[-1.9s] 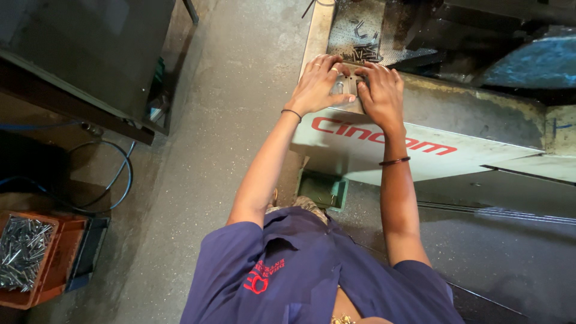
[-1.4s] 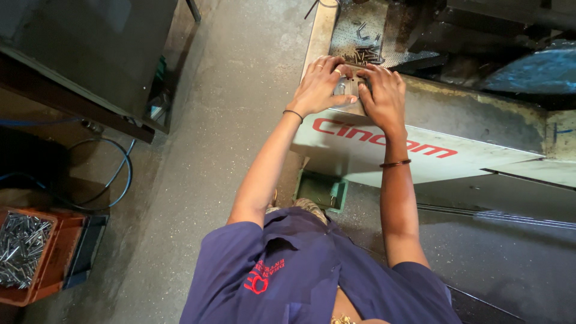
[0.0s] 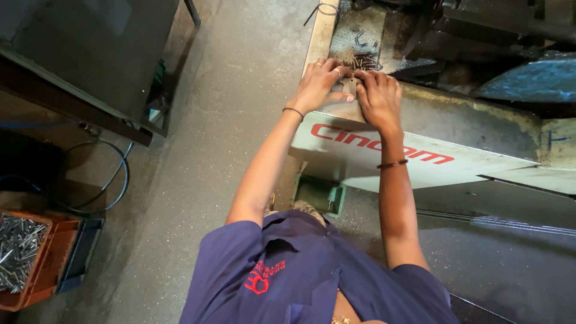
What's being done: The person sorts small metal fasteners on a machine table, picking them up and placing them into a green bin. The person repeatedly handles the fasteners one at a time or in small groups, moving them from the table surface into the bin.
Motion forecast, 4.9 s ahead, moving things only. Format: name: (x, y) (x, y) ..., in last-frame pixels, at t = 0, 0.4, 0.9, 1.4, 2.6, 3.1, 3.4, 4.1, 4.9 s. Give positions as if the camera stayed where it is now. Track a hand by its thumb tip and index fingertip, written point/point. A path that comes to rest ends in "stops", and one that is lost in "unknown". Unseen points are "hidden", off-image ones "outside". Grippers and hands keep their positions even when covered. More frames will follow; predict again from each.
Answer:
left hand: (353, 100)/(350, 73) (351, 93)/(348, 64) (350, 95)/(353, 63) (352, 93)/(353, 70) (355, 92)/(355, 70) (357, 93)/(358, 68) (357, 95)/(361, 64) (355, 94)/(366, 60) (358, 93)/(370, 60)
right hand: (357, 88)/(359, 73) (356, 81)/(358, 69) (357, 78)/(356, 66) (354, 87)/(362, 78) (356, 90)/(361, 87) (358, 89)/(361, 82) stops

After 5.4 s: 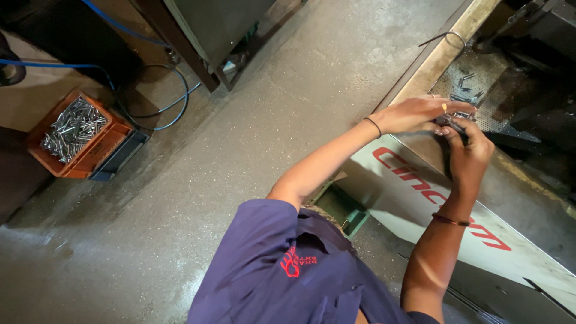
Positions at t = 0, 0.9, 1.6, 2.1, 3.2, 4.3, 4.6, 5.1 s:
left hand: (445, 135)/(476, 106) (442, 132)/(475, 103) (444, 131)/(479, 103) (439, 128)/(476, 106) (441, 139)/(474, 94) (442, 140)/(449, 108) (443, 138)/(447, 105) (442, 141)/(444, 102)

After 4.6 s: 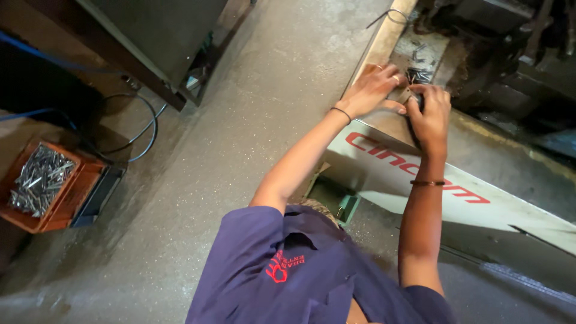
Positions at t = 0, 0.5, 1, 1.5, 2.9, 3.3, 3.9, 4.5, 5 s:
left hand: (405, 113)/(401, 82) (405, 116)/(398, 79) (404, 118)/(421, 85) (403, 116)/(422, 82) (400, 115)/(426, 75) (401, 116)/(426, 76) stops
right hand: (412, 99)/(414, 89) (412, 100)/(414, 91) (412, 104)/(425, 93) (410, 107)/(423, 96) (409, 108)/(414, 99) (409, 107)/(413, 98) (405, 109)/(411, 99) (402, 108)/(407, 97) (398, 110)/(407, 104)

